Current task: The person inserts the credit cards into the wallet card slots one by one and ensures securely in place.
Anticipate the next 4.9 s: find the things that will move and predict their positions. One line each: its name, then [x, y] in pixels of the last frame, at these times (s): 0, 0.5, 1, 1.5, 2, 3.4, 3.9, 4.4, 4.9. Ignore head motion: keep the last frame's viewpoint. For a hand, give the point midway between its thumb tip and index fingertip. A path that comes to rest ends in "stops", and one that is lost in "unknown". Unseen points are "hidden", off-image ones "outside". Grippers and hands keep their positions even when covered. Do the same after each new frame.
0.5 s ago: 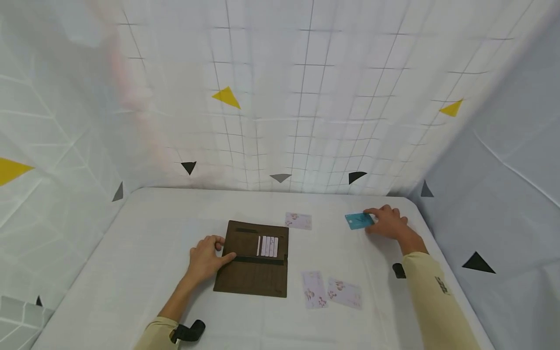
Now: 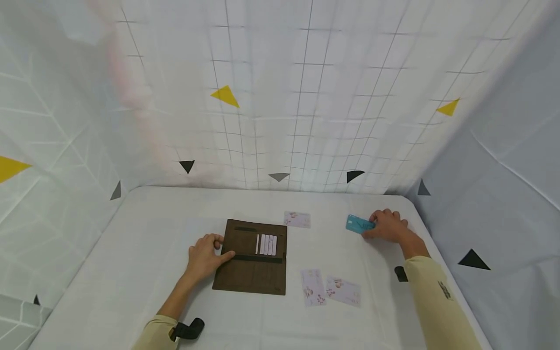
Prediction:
blue card: [361, 226] [360, 226] [360, 229] [357, 229] [348, 232] [274, 275] [270, 275] stops
right hand: [374, 230] [371, 228] [372, 232] [370, 231] [359, 234] [283, 276] [280, 277] [278, 275] [274, 275]

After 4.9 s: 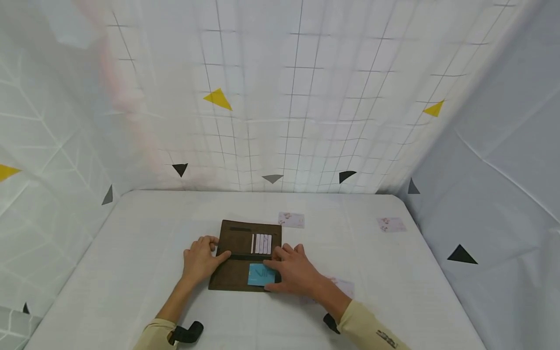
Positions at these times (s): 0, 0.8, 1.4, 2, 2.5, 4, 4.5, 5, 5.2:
blue card: [262, 274] [261, 274] [258, 274] [256, 274] [257, 274] [252, 273] stops
right hand: [269, 275] [278, 277] [272, 275] [268, 274] [270, 275] [261, 274] stops

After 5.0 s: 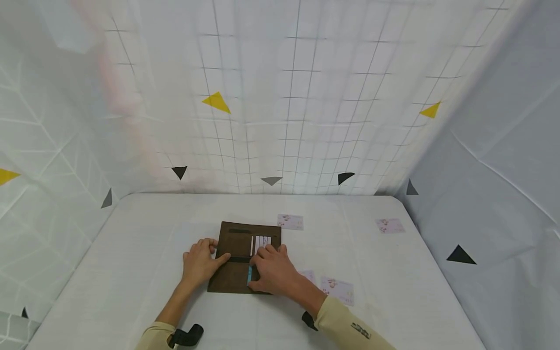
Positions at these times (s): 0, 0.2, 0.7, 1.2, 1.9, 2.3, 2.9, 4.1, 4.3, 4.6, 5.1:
right hand: [256, 275] [256, 276] [273, 273] [296, 257] [308, 225] [306, 223] [308, 227] [305, 225] [305, 226] [304, 228] [305, 232]

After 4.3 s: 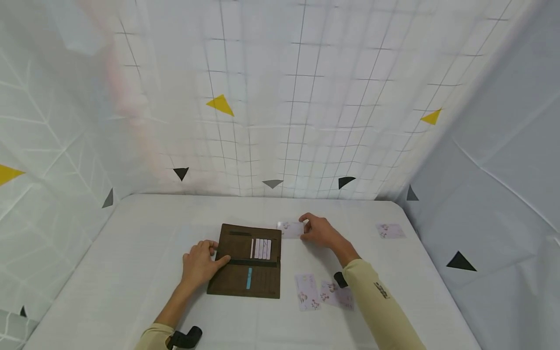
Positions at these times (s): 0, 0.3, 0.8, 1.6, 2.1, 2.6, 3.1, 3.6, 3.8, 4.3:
pale pink floral card: [291, 229] [290, 230] [292, 231] [292, 234] [292, 233] [295, 236] [296, 235] [299, 238] [300, 237] [304, 236]

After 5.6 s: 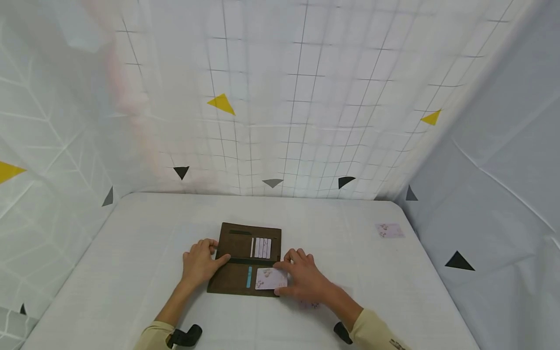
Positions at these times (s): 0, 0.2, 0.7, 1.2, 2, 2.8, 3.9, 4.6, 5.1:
pale pink floral card: [271, 279] [271, 279] [270, 278] [269, 279] [266, 279] [262, 279] stops
right hand: [279, 280] [277, 280] [274, 280] [278, 281] [280, 280] [273, 279] [268, 279] stops

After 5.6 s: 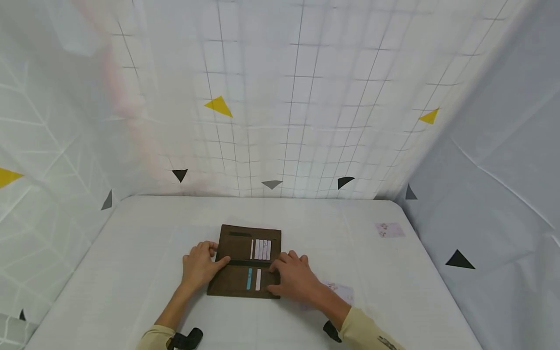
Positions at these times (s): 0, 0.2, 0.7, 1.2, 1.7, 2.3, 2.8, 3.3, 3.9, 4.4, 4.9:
pale pink floral card: [390, 229] [390, 229] [390, 229] [390, 229] [390, 229] [388, 234] [370, 242] [367, 243] [366, 243] [360, 246] [355, 246]
right hand: [275, 281] [284, 278] [323, 256] [373, 235] [400, 229] [397, 235] [380, 246] [376, 246] [375, 246] [368, 247] [366, 249]

